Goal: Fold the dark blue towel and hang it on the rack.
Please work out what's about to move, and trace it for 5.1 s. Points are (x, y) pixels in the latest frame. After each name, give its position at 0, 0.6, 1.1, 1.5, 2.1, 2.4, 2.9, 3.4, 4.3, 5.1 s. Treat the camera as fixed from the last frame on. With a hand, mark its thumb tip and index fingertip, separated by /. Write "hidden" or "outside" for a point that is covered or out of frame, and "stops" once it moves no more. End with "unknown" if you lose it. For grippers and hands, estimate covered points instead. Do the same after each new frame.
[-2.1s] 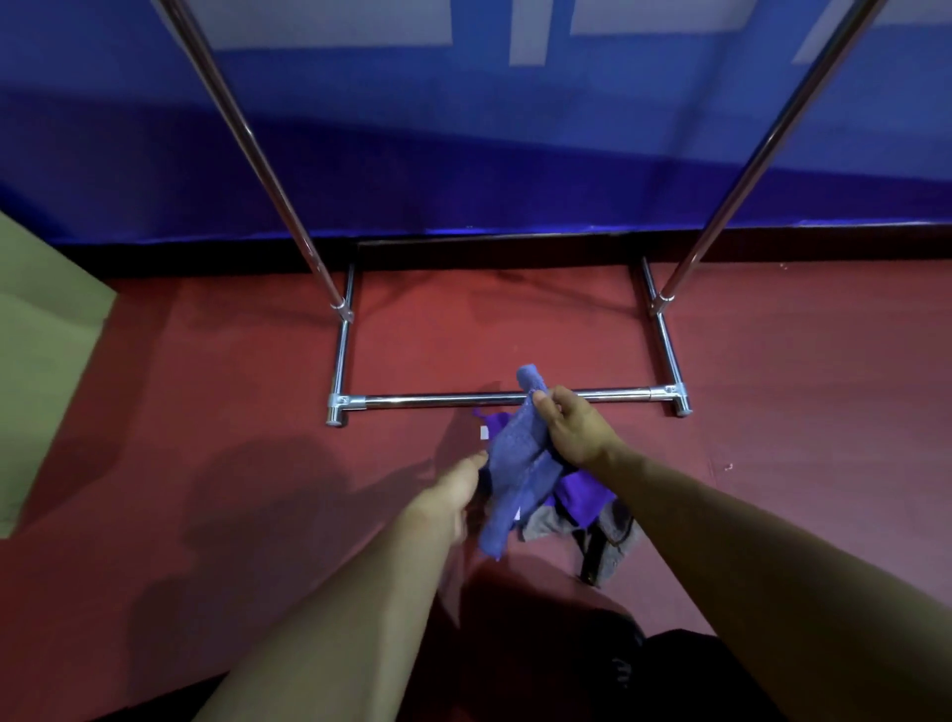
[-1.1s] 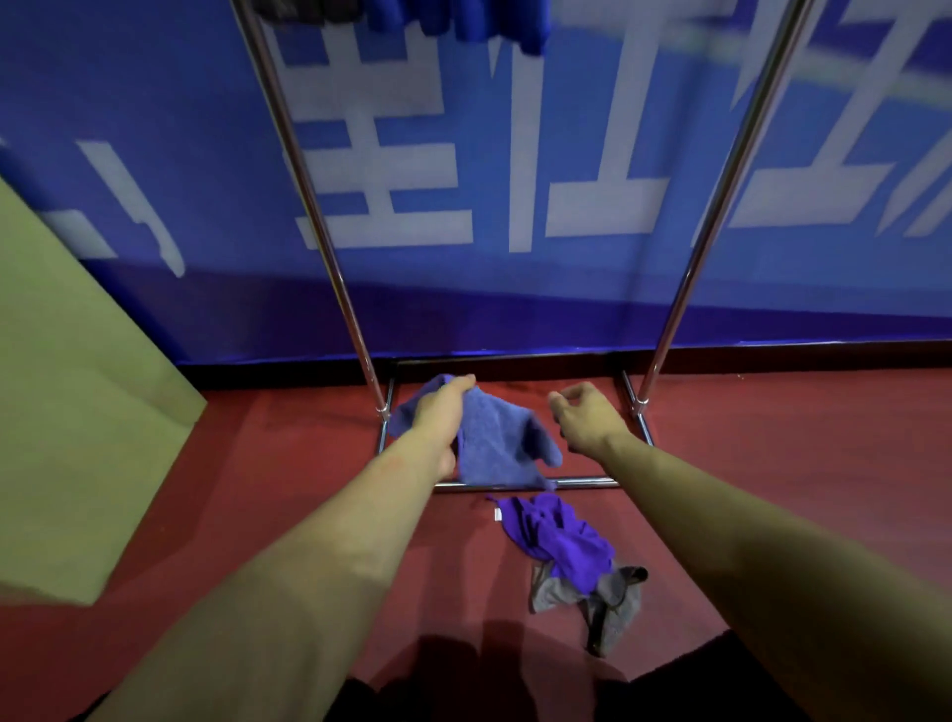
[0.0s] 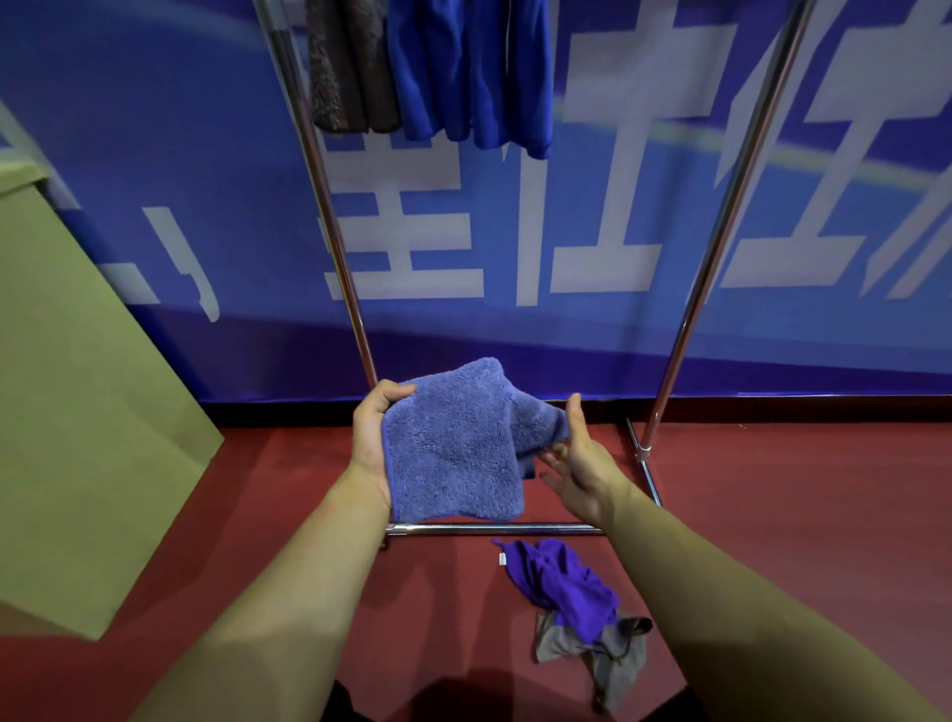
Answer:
dark blue fluffy towel: (464, 442) (479, 455) (488, 439) (490, 424) (498, 421) (499, 428) (499, 429) (501, 443) (502, 419) (503, 409)
left hand: (416, 392)/(442, 399) (407, 409)/(424, 412) (389, 393)/(400, 394) (386, 383)/(385, 386) (391, 375)/(394, 382) (400, 383)/(398, 375) (404, 392)/(392, 369) (402, 401)/(393, 388) (384, 385)/(380, 380) (400, 392)/(376, 371)
right hand: (567, 395)/(530, 419) (575, 404)/(565, 413) (578, 401)/(589, 392) (589, 382)/(604, 368) (604, 370)/(610, 364) (584, 407)/(596, 363) (585, 414)/(614, 390) (590, 415)/(605, 405) (608, 376)/(607, 374) (593, 400)/(625, 373)

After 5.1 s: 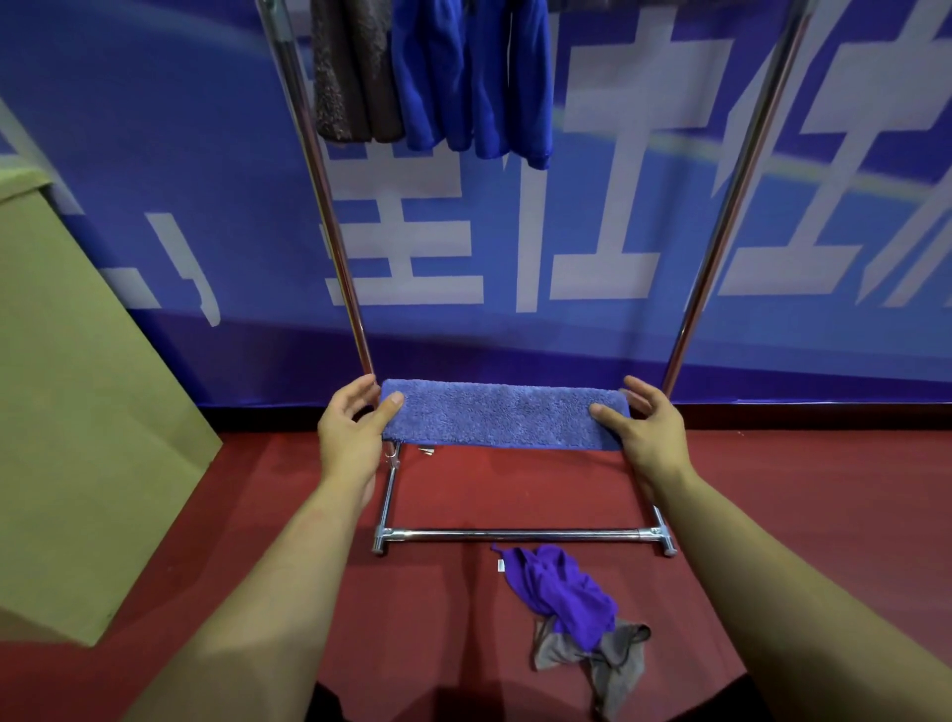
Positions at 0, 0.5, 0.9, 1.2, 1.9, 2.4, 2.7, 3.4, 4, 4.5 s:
dark blue fluffy towel: (503, 415) (470, 462) (443, 490) (474, 497) (478, 476) (499, 452) (505, 453) (494, 444) (506, 410) (520, 368)
left hand: (400, 398)/(376, 377) (436, 401)/(425, 378) (462, 420)/(456, 394) (457, 396)/(446, 372) (429, 440)/(437, 430) (497, 474)/(513, 477) (475, 410)/(504, 430) (490, 407)/(490, 409) (508, 408)/(516, 408) (502, 389)/(506, 367)
right hand: (592, 407)/(624, 380) (577, 434)/(587, 408) (525, 463)/(529, 426) (496, 510)/(490, 477) (492, 435)/(482, 407) (513, 417)/(513, 378) (518, 418)/(520, 384) (511, 420)/(499, 419) (521, 401)/(511, 402) (549, 386)/(541, 364)

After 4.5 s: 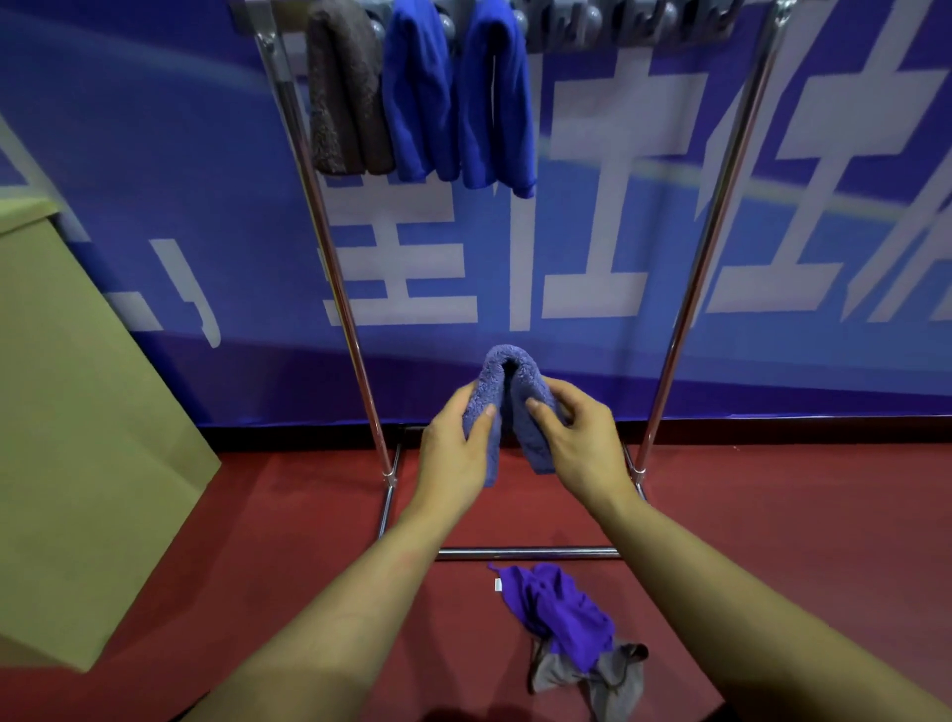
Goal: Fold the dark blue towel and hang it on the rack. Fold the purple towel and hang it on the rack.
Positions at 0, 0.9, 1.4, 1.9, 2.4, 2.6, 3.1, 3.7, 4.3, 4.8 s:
dark blue fluffy towel: (510, 387) outside (595, 11) (601, 7) (585, 172) stops
purple towel: (559, 612) (559, 612) (559, 612) (559, 612) (559, 612) (559, 612) (559, 612) (559, 612) (543, 594) (542, 570)
left hand: (490, 408)/(494, 387) (544, 20)/outside (534, 84)/(542, 47) (550, 120)/(546, 98) (532, 179)/(514, 153) (539, 205)/(525, 178) (553, 387)/(545, 361) (535, 549)/(526, 531) (523, 610)/(514, 593) (518, 558)/(512, 561)
right hand: (535, 405)/(527, 384) (652, 28)/outside (610, 97)/(597, 76) (605, 90)/(603, 76) (620, 148)/(624, 120) (610, 193)/(617, 161) (581, 394)/(579, 364) (567, 554)/(563, 534) (566, 613)/(571, 607) (541, 542)/(548, 541)

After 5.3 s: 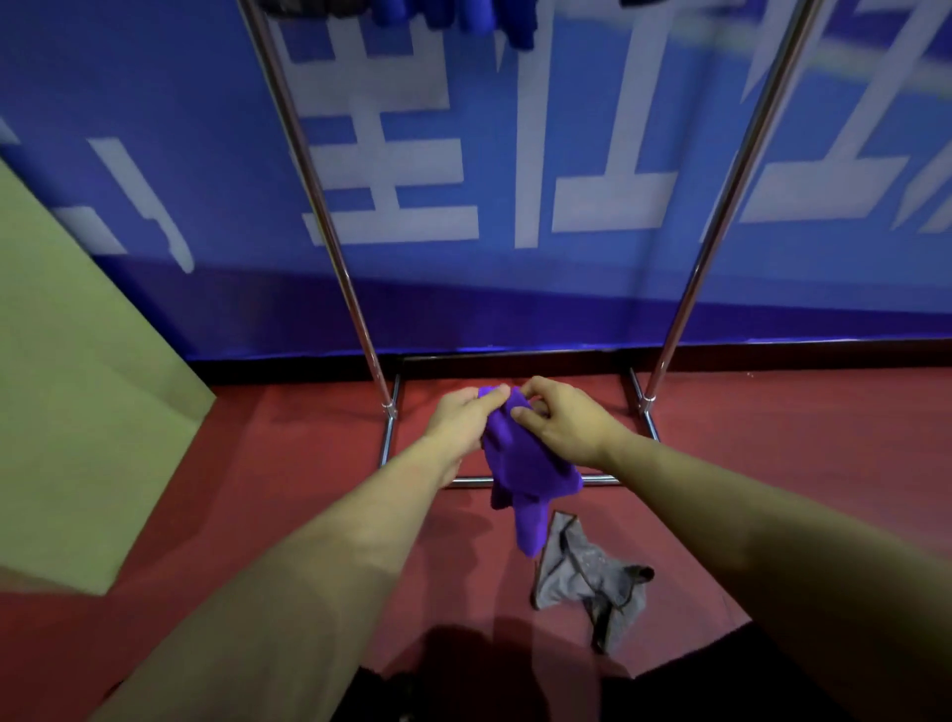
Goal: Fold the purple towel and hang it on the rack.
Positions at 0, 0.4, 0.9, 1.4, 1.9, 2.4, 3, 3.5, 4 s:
purple towel: (524, 460) (481, 452) (489, 383) (489, 392) (493, 467) (501, 438) (509, 402) (508, 389) (503, 369)
left hand: (508, 390)/(512, 401) (476, 381)/(472, 392) (442, 337)/(467, 332) (435, 337)/(454, 341) (427, 373)/(438, 381) (394, 363)/(402, 375) (392, 359)/(402, 370) (382, 342)/(388, 352) (370, 332)/(372, 328)
right hand: (514, 409)/(521, 407) (547, 385)/(547, 407) (560, 375)/(544, 427) (545, 367)/(536, 376) (575, 402)/(562, 437) (596, 384)/(609, 377) (629, 335)/(625, 336) (629, 340)/(631, 327) (642, 325)/(644, 315)

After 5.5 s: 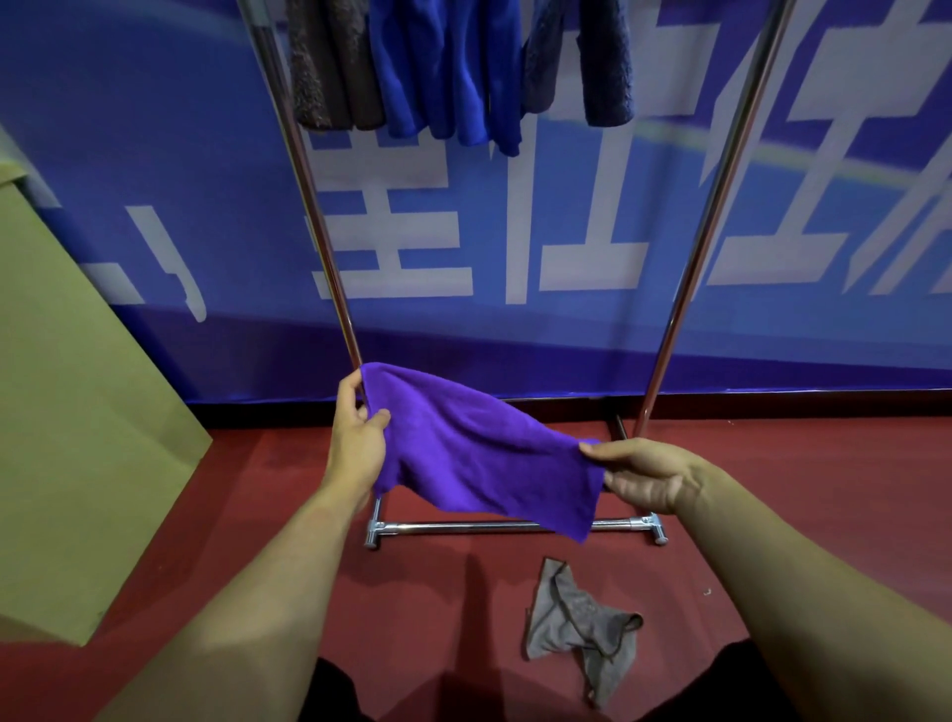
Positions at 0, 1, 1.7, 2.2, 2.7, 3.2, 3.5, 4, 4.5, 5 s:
purple towel: (479, 451) (499, 439) (495, 466) (498, 422) (502, 412) (500, 427) (502, 421) (502, 428) (465, 456) (468, 515)
left hand: (385, 415)/(380, 372) (407, 426)/(422, 417) (389, 417)/(394, 417) (384, 402)/(381, 395) (378, 383)/(376, 379) (413, 408)/(393, 385) (411, 399)/(371, 379) (408, 406)/(406, 401) (461, 411)/(455, 401) (491, 452)/(485, 439)
right hand: (573, 459)/(563, 452) (591, 408)/(583, 421) (591, 422)/(587, 413) (603, 392)/(602, 388) (622, 373)/(624, 369) (593, 408)/(610, 386) (596, 398)/(628, 384) (592, 402)/(589, 405) (583, 435)/(597, 419) (512, 494)/(507, 454)

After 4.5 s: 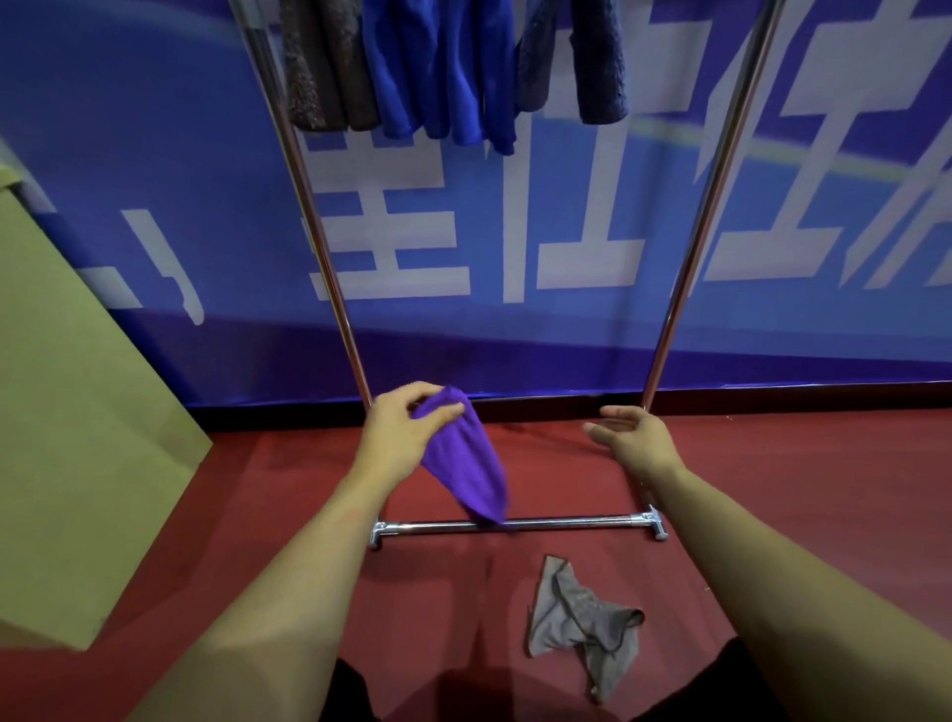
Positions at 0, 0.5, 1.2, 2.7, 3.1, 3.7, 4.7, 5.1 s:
purple towel: (464, 454) (468, 512) (468, 500) (503, 457) (493, 445) (530, 417) (581, 296) (720, 28)
left hand: (460, 409)/(454, 400) (490, 450)/(484, 436) (423, 414)/(421, 417) (494, 390)/(503, 406) (483, 379)/(485, 393) (522, 408)/(512, 391) (538, 306)/(548, 298) (666, 48)/(668, 69)
right hand: (582, 432)/(596, 416) (512, 491)/(506, 451) (487, 484)/(470, 430) (511, 400)/(515, 375) (515, 382)/(490, 399) (554, 378)/(537, 386) (614, 300)/(602, 300) (771, 29)/(742, 29)

